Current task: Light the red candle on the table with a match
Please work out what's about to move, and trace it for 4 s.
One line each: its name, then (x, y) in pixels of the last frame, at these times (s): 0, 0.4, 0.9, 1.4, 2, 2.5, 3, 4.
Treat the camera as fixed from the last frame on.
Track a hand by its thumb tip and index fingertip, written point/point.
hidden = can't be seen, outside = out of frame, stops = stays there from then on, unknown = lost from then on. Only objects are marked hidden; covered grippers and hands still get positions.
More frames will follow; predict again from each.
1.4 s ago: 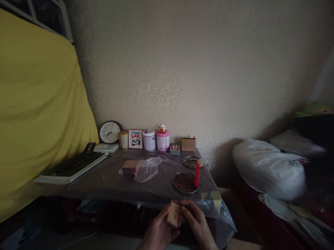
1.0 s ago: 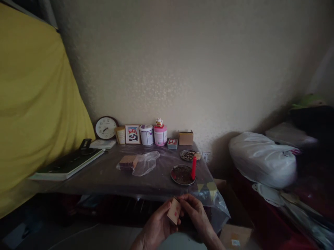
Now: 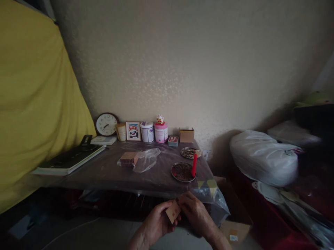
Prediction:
small brown matchbox: (173, 211) (173, 213) (170, 205) (170, 203) (167, 197) (167, 195) stops
wooden matchstick: hidden hidden (183, 190) (184, 192) (182, 194) (179, 193) (174, 197) (176, 198)
left hand: (171, 201)/(179, 207) (171, 202)/(178, 204) (167, 198)/(173, 191) (165, 196)/(169, 187) (163, 195)/(165, 186) (162, 192)/(164, 185) (164, 191)/(166, 186) (163, 191)/(167, 193)
right hand: (182, 203)/(179, 209) (182, 206)/(181, 211) (189, 196)/(185, 195) (185, 195)/(186, 197) (181, 198)/(183, 199) (179, 199)/(179, 200) (176, 204)/(175, 206) (178, 202)/(176, 204)

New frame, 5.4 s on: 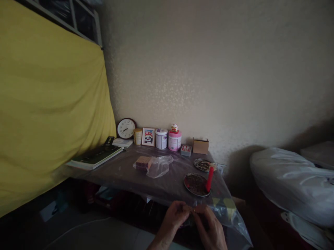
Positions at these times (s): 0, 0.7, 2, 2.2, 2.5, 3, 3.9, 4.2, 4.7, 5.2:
wooden matchstick: (192, 211) (196, 206) (195, 209) (195, 209) (195, 209) (195, 209) (193, 207) stops
left hand: (189, 211)/(186, 206) (182, 208)/(185, 204) (186, 210)/(189, 206) (186, 210)/(189, 207) (185, 210)/(188, 207) (185, 210)/(188, 206) (183, 207)/(187, 204) stops
right hand: (195, 213)/(195, 216) (202, 209)/(202, 205) (200, 211)/(198, 208) (200, 210)/(198, 208) (200, 210)/(198, 207) (200, 211)/(198, 208) (198, 211)/(195, 208) stops

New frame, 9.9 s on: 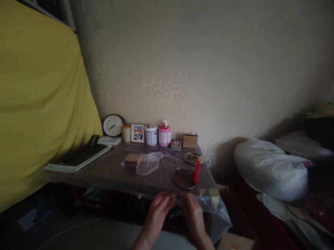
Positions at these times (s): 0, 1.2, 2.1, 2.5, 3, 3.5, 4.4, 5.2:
small brown matchbox: (172, 197) (166, 192) stops
wooden matchstick: (178, 196) (190, 189) (192, 187) (199, 175) (206, 164) stops
left hand: (168, 196)/(170, 195) (163, 193)/(165, 190) stops
right hand: (185, 199)/(181, 198) (196, 194)/(193, 192) (197, 191)/(195, 190) (205, 179)/(203, 178) (211, 167)/(210, 167) (212, 164)/(210, 165) (212, 165)/(213, 166) (211, 165)/(212, 167)

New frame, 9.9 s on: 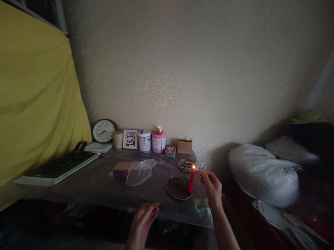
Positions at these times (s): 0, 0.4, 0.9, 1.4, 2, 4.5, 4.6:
small brown matchbox: (157, 206) (157, 205) (157, 205) (157, 205) (156, 205) (164, 213) (166, 215)
left hand: (152, 204)/(154, 204) (152, 205)/(154, 205) (153, 205)/(154, 205) (153, 204)/(154, 205) (153, 205)/(154, 205) (161, 213)/(162, 214) (163, 215)/(163, 216)
right hand: (202, 171)/(201, 174) (202, 171)/(201, 174) (202, 171)/(201, 174) (202, 171)/(200, 174) (201, 171)/(200, 173) (193, 204)/(191, 210) (179, 212)/(178, 219)

